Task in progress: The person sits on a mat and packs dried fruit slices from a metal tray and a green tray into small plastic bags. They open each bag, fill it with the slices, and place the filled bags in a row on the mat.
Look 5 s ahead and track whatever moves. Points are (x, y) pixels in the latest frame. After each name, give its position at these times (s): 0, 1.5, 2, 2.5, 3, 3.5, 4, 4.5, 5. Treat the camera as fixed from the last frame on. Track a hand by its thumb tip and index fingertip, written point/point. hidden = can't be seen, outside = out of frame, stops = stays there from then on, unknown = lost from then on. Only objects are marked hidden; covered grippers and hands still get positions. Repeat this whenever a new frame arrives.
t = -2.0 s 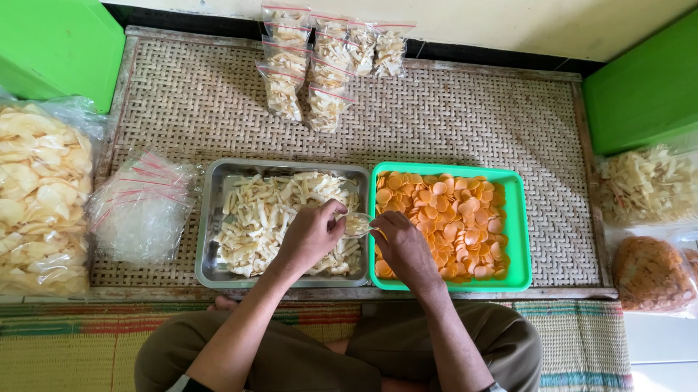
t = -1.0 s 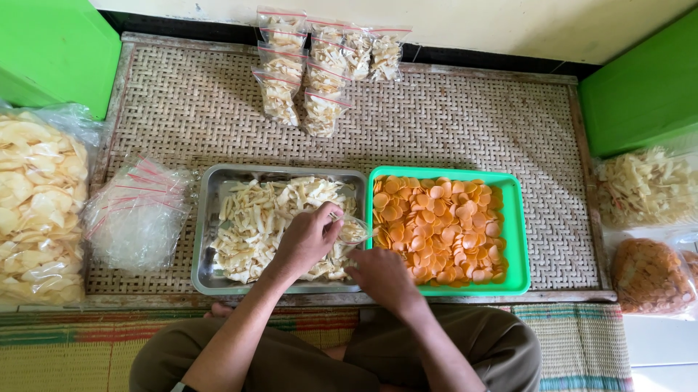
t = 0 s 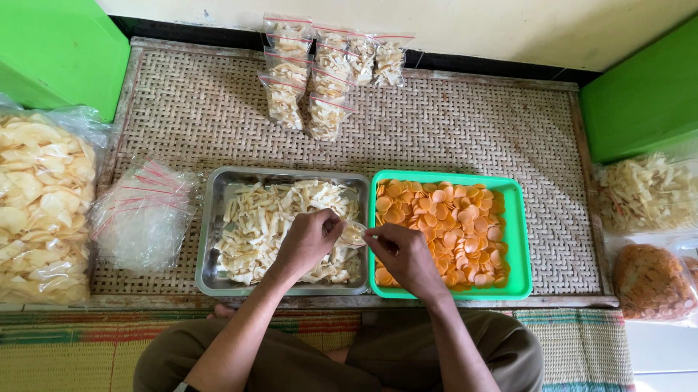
right hand: (367, 240)/(362, 234) (341, 270)/(342, 267) (356, 268)/(357, 264) (377, 240)/(381, 237) (360, 238)/(364, 242) (362, 235)/(363, 235) (357, 236)/(362, 232) (353, 256)/(352, 237) (354, 254)/(354, 258)

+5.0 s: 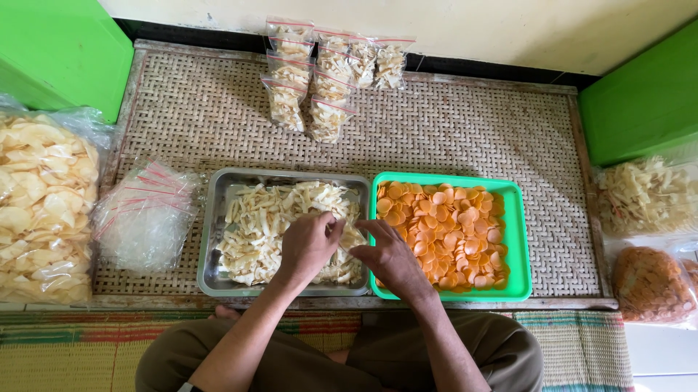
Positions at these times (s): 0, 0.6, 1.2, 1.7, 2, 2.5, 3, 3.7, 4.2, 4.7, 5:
right hand: (355, 254)/(355, 259) (362, 241)/(364, 233) (341, 262)/(344, 263) (356, 260)/(360, 265) (382, 244)/(376, 239) (360, 234)/(358, 233) (361, 273)/(360, 264) (350, 262)/(348, 267) (379, 253)/(374, 250) (371, 233)/(365, 228) (372, 241)/(364, 234)

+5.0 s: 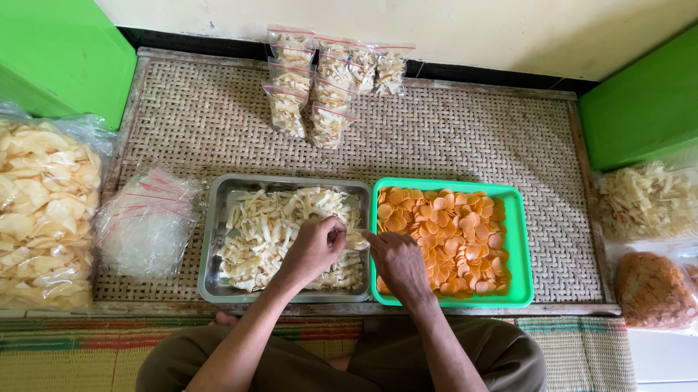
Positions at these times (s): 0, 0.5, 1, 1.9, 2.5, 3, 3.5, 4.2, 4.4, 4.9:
right hand: (371, 245)/(364, 238) (366, 265)/(352, 245) (358, 279)/(348, 261) (354, 265)/(348, 265) (346, 273)/(348, 273) (354, 274)/(353, 270) (353, 243)/(358, 236) (354, 284)/(350, 270) (336, 287)/(337, 278) (346, 279)/(348, 271)

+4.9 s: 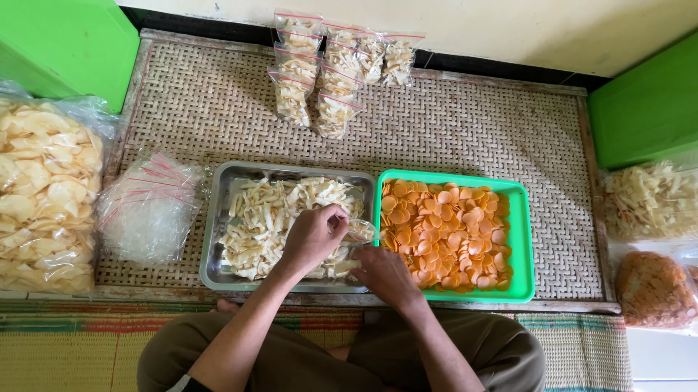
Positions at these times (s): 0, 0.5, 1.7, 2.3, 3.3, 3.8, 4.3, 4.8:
right hand: (350, 271)/(352, 264) (380, 242)/(376, 244) (365, 243)/(358, 234) (370, 242)/(372, 239) (359, 250)/(355, 232) (364, 242)/(366, 235) (368, 245)/(367, 236) (337, 270)/(338, 263)

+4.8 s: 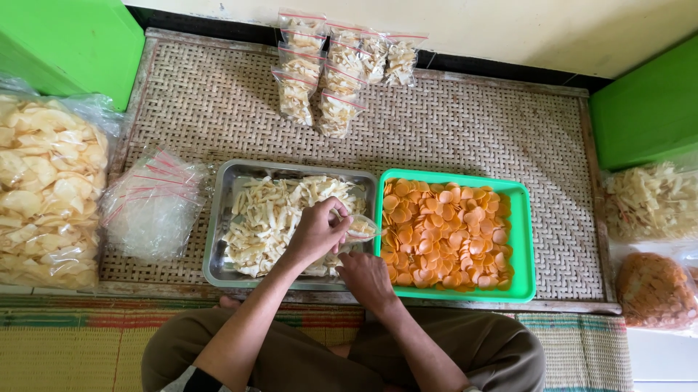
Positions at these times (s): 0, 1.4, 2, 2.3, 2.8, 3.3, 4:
right hand: (340, 270)/(341, 263) (372, 232)/(369, 231) (381, 241)/(369, 231) (383, 246)/(366, 235) (376, 240)/(367, 239) (372, 242)/(367, 241) (378, 236)/(371, 237)

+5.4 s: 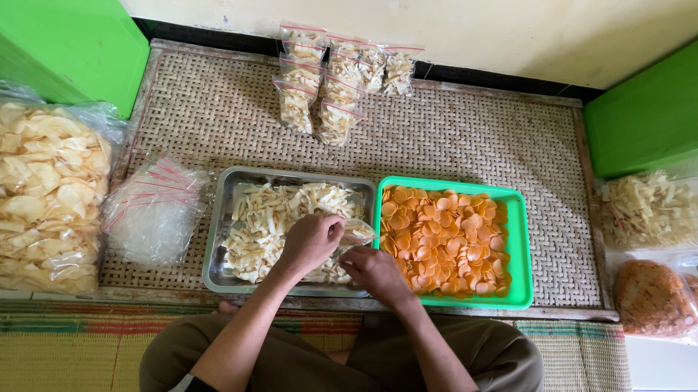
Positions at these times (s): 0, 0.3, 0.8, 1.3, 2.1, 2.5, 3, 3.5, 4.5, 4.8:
right hand: (339, 265)/(342, 264) (374, 244)/(371, 238) (361, 239)/(364, 238) (374, 241)/(365, 230) (367, 252)/(356, 232) (370, 245)/(367, 242) (366, 248)/(366, 243) (352, 278)/(342, 264) (369, 266)/(365, 277) (371, 265)/(365, 265)

